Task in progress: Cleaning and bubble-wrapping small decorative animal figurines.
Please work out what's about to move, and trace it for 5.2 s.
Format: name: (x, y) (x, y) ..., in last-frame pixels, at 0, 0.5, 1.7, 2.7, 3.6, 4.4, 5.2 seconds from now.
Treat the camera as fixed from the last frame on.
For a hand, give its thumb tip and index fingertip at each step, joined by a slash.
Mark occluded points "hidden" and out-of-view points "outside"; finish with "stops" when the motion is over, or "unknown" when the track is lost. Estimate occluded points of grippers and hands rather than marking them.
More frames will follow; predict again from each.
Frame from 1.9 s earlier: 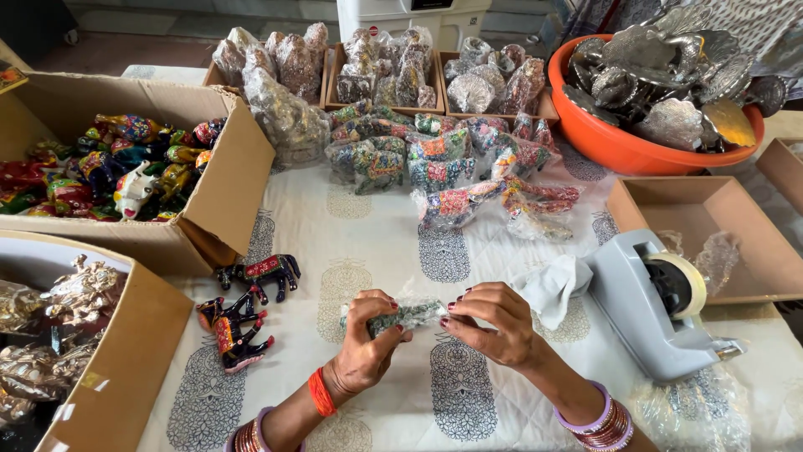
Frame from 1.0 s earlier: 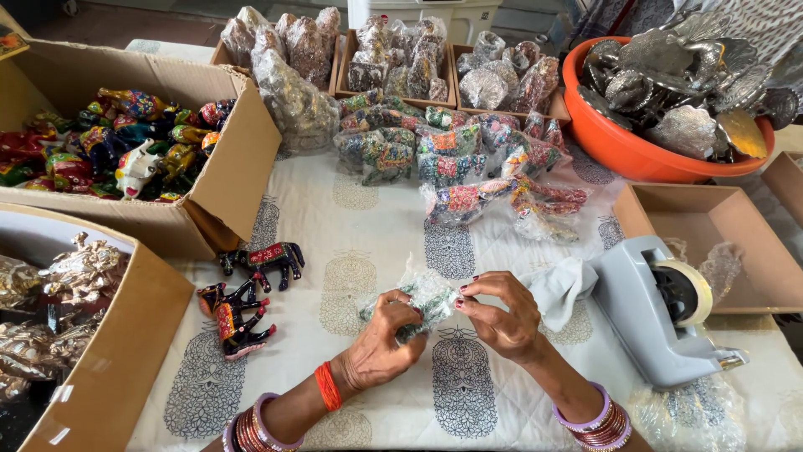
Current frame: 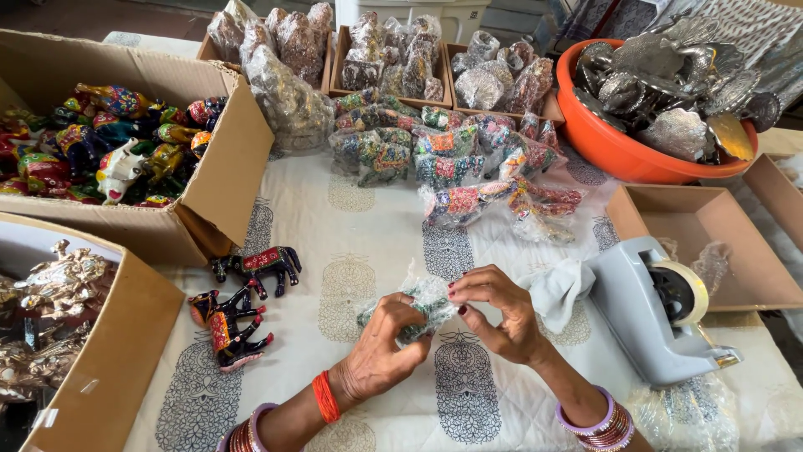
left hand: (426, 344)/(420, 343) (413, 311)/(407, 301) (418, 287)/(415, 268) (413, 278)/(422, 281) (419, 283)/(424, 284) (413, 272)/(419, 277) (409, 294)/(403, 254)
right hand: (463, 312)/(457, 294) (461, 286)/(455, 272) (460, 276)/(457, 263) (446, 280)/(432, 266) (439, 286)/(436, 274) (443, 280)/(440, 271) (435, 303)/(435, 250)

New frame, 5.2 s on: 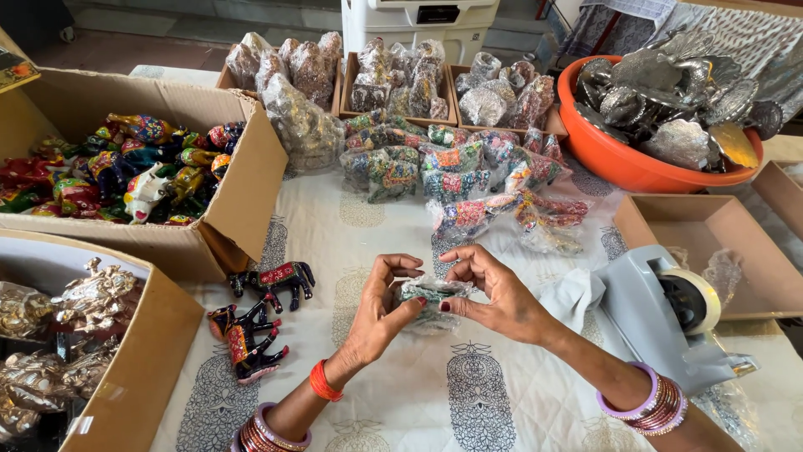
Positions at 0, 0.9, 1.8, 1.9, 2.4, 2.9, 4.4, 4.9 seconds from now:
green animal figurine in clear wrap: (428, 304) (435, 308) (435, 311) (436, 311) (433, 313) (434, 313) (448, 294) (448, 302)
left hand: (419, 302)/(413, 264) (439, 312)/(433, 288) (427, 291)/(429, 292) (426, 292)/(429, 294) (424, 289)/(428, 292) (422, 290)/(426, 290) (455, 298)/(457, 268) (448, 292)/(458, 281)
right hand: (444, 310)/(443, 260) (449, 290)/(442, 283) (444, 286)/(432, 267) (444, 287)/(431, 274) (445, 297)/(442, 290) (454, 301)/(451, 298) (469, 302)/(481, 238) (477, 288)/(488, 234)

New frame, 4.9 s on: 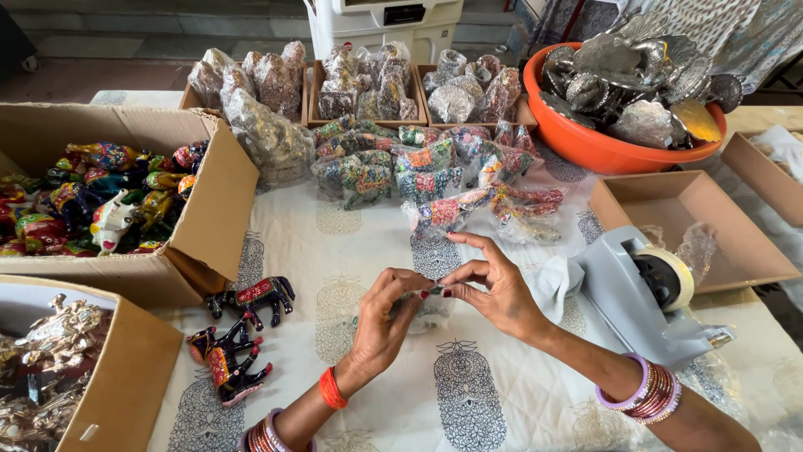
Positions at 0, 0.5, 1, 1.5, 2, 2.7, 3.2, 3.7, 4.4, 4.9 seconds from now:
left hand: (418, 298)/(426, 287) (412, 307)/(422, 292) (417, 296)/(408, 263) (425, 296)/(421, 278) (424, 299)/(422, 279) (419, 299)/(423, 281) (416, 300)/(422, 280) (419, 314)/(425, 296) (416, 308)/(423, 289) (416, 308)/(421, 289)
right hand: (447, 292)/(453, 236) (444, 321)/(447, 328) (447, 319)/(443, 342) (448, 324)/(452, 323) (462, 309)/(454, 306) (438, 297)/(434, 294) (434, 301)/(429, 288) (436, 303)/(423, 283) (428, 315)/(421, 278) (418, 335)/(411, 276)

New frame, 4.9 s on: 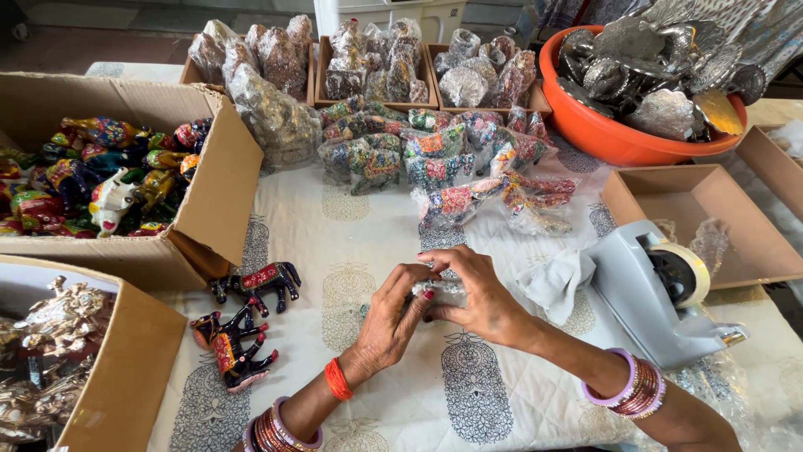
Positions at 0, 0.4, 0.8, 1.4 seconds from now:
green animal figurine in clear wrap: (430, 299) (422, 292) (422, 300) (450, 261)
left hand: (427, 294)/(432, 274) (432, 297)/(402, 248) (384, 261)/(398, 258) (380, 284)/(415, 270)
right hand: (427, 321)/(422, 260) (432, 318)/(426, 264) (427, 320)/(418, 275) (493, 266)/(487, 234)

